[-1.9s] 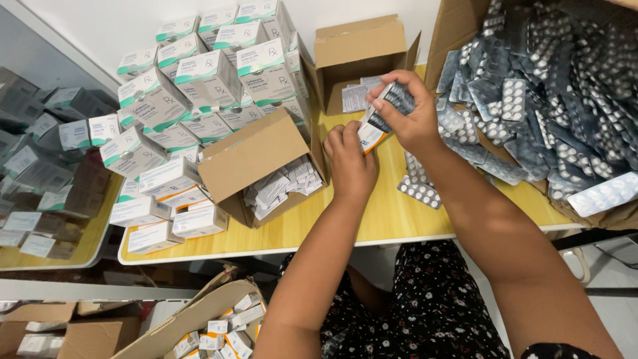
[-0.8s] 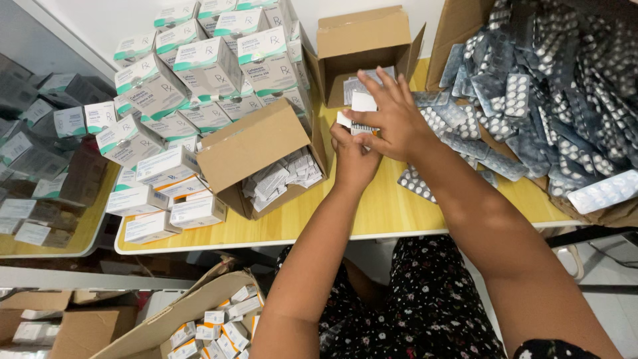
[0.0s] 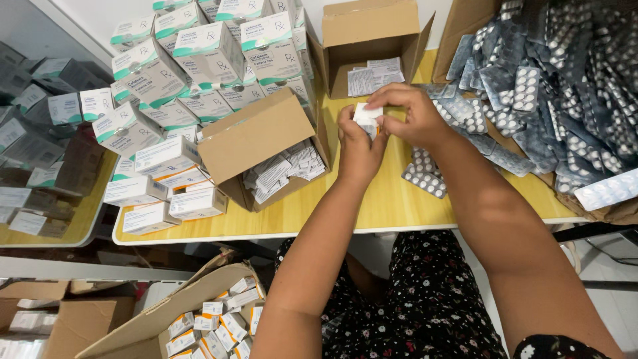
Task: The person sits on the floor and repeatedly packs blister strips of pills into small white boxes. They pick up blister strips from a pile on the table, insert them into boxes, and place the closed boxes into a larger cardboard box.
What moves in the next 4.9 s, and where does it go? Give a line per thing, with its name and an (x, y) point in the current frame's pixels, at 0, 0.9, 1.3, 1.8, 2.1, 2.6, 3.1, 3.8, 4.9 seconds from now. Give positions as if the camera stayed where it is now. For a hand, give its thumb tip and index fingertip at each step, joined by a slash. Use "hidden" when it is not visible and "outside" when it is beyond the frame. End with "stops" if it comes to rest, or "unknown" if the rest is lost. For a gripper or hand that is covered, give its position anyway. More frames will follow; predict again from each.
small white and orange medicine box: (367, 119) (363, 119) (366, 118) (375, 138) (265, 223) (112, 167) (121, 165) stops
small cluster of blister strips: (425, 175) (425, 175) (425, 175) (425, 175) (425, 175) (425, 175) (425, 175) (451, 168) (452, 151)
left hand: (385, 133)/(350, 105) (382, 133)/(348, 105) (377, 132)/(356, 101) (381, 156)/(366, 131) (279, 221)/(258, 224) (109, 182)/(104, 150) (104, 175)/(90, 141) (444, 215)/(454, 160) (385, 123)/(381, 108)
right hand: (380, 120)/(371, 110) (365, 119)/(366, 110) (369, 127)/(363, 114) (414, 74)/(408, 77) (398, 87)/(397, 85) (390, 96)/(388, 95) (391, 98)/(387, 93) (472, 46)/(460, 45) (402, 109)/(394, 101)

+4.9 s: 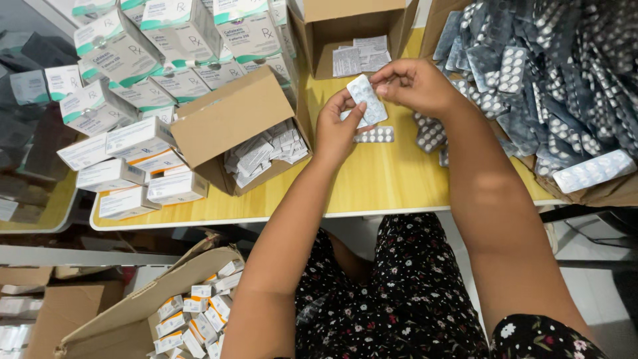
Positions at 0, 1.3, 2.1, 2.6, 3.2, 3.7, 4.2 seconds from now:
stack of silver blister strips: (365, 103) (356, 105) (352, 98) (352, 99) (344, 91) (342, 105) (339, 107)
silver blister strip: hidden (374, 83) (382, 72) (356, 94) (354, 91) hidden hidden
silver blister strip: (374, 135) (374, 135) (374, 135) (374, 135) (374, 135) (370, 126) (373, 92)
left hand: (365, 105)/(361, 89) (353, 119)/(338, 79) (353, 115)/(332, 76) (356, 107)/(332, 75) (355, 97)/(354, 74) (337, 87)/(349, 87) (324, 85)/(340, 95)
right hand: (381, 90)/(374, 82) (382, 81)/(379, 74) (387, 73)/(386, 44) (369, 91)/(380, 83) (366, 93)/(366, 86) (376, 139)/(374, 118) (383, 89)/(376, 70)

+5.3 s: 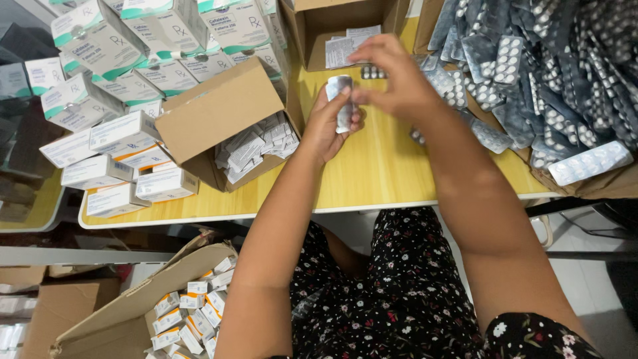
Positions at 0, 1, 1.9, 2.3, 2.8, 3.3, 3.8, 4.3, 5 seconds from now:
silver blister strip: (375, 72) (379, 89) (343, 105) (349, 92) hidden hidden hidden hidden hidden
silver blister strip: hidden hidden hidden (380, 95) (384, 88) (345, 106) (338, 108) hidden hidden
silver blister strip: hidden (364, 106) (364, 106) (364, 106) (364, 106) (365, 104) (366, 103) (370, 84) (351, 111)
left hand: (346, 85)/(348, 81) (334, 105)/(345, 78) (318, 78)/(344, 88) (347, 94)/(347, 84) (351, 96)/(343, 80) (318, 77)/(354, 90) (332, 85)/(337, 71) (331, 89)/(335, 83) (358, 99)/(352, 81)
right hand: (359, 98)/(356, 66) (381, 105)/(384, 87) (362, 101)/(335, 81) (395, 73)/(371, 55) (392, 98)/(384, 71) (358, 107)/(333, 88) (370, 129)/(367, 89) (379, 61)/(379, 77) (363, 90)/(363, 83)

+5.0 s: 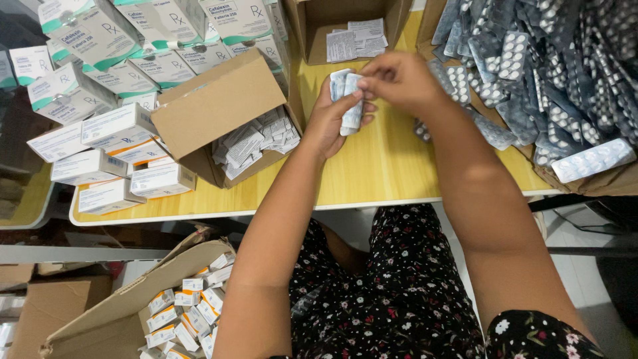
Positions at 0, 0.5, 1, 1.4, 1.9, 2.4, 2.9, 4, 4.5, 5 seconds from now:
stack of silver blister strips: (344, 99) (340, 99) (338, 99) (341, 97) (340, 95) (341, 99) (336, 98) (356, 89) (342, 102) (333, 99)
silver blister strip: (440, 77) (422, 74) (385, 64) (366, 77) (353, 97) hidden hidden hidden hidden hidden
silver blister strip: hidden hidden hidden hidden hidden (392, 79) (373, 86) (366, 83) hidden hidden
silver blister strip: hidden hidden hidden hidden hidden (408, 118) (408, 118) (408, 118) (391, 109) (383, 60)
left hand: (359, 92)/(353, 73) (353, 86)/(348, 73) (354, 88)/(344, 69) (356, 87)/(347, 66) (355, 100)/(344, 67) (346, 109)/(348, 68) (344, 104)/(337, 66) (379, 106)/(351, 64) (347, 108)/(348, 67) (339, 95)/(347, 73)
right hand: (364, 82)/(364, 75) (429, 82)/(430, 53) (379, 83)/(384, 38) (361, 88)/(365, 54) (382, 61)/(382, 49) (399, 81)/(401, 61) (382, 75)/(385, 58) (366, 90)/(366, 101) (398, 124)/(388, 96) (400, 66)/(395, 66)

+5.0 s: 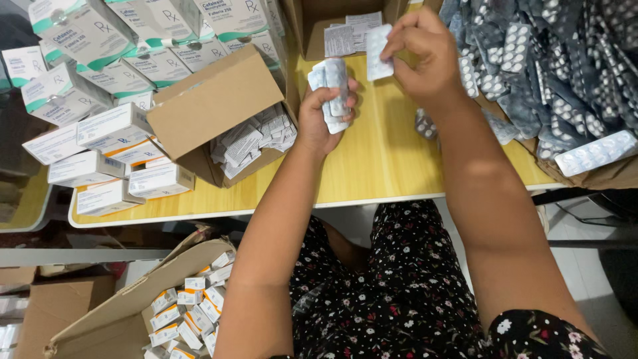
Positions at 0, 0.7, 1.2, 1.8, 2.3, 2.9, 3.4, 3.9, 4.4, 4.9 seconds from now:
stack of silver blister strips: (330, 94) (332, 94) (358, 90) (345, 87) (348, 89) (349, 85) (353, 92) (351, 86) (333, 78) (355, 83)
silver blister strip: (379, 53) (337, 74) hidden hidden hidden hidden hidden hidden hidden hidden
silver blister strip: hidden hidden (413, 79) (379, 70) (359, 77) hidden hidden hidden hidden hidden
left hand: (335, 90)/(344, 67) (347, 85)/(336, 65) (377, 109)/(365, 72) (368, 99)/(354, 69) (367, 100)/(352, 69) (367, 99)/(351, 64) (363, 95)/(372, 81) (360, 88)/(359, 71) (354, 86)/(332, 57) (367, 99)/(337, 72)
right hand: (398, 60)/(392, 60) (387, 76)/(369, 72) (420, 93)/(418, 72) (381, 89)/(382, 53) (365, 89)/(364, 63) (366, 91)/(357, 39) (371, 77)/(367, 57) (380, 62)/(380, 50) (360, 74)/(361, 74) (350, 107)/(343, 54)

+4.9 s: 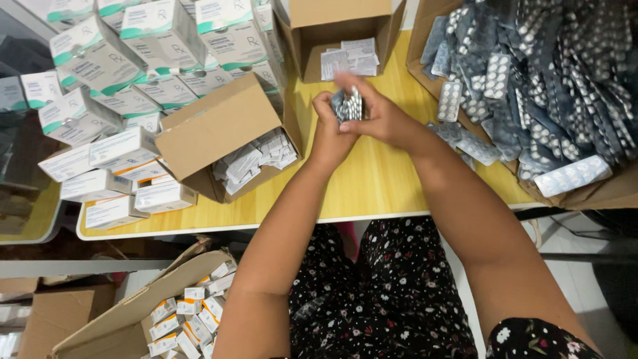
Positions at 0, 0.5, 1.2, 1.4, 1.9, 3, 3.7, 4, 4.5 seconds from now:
stack of silver blister strips: (348, 106) (355, 100) (355, 107) (358, 111) (354, 109) (350, 107) (349, 112) (350, 120) (345, 125)
left hand: (360, 120)/(331, 95) (349, 122)/(337, 104) (361, 125)/(340, 103) (350, 124)/(341, 108) (353, 123)/(339, 106) (338, 174)/(340, 159) (251, 174)/(239, 154) (309, 188)/(295, 180) (337, 142)/(333, 137)
right hand: (343, 130)/(336, 81) (348, 118)/(340, 85) (348, 114)/(335, 88) (350, 115)/(338, 96) (345, 113)/(339, 97) (342, 113)/(338, 96) (339, 122)/(332, 102) (340, 131)/(326, 106) (339, 141)/(321, 120)

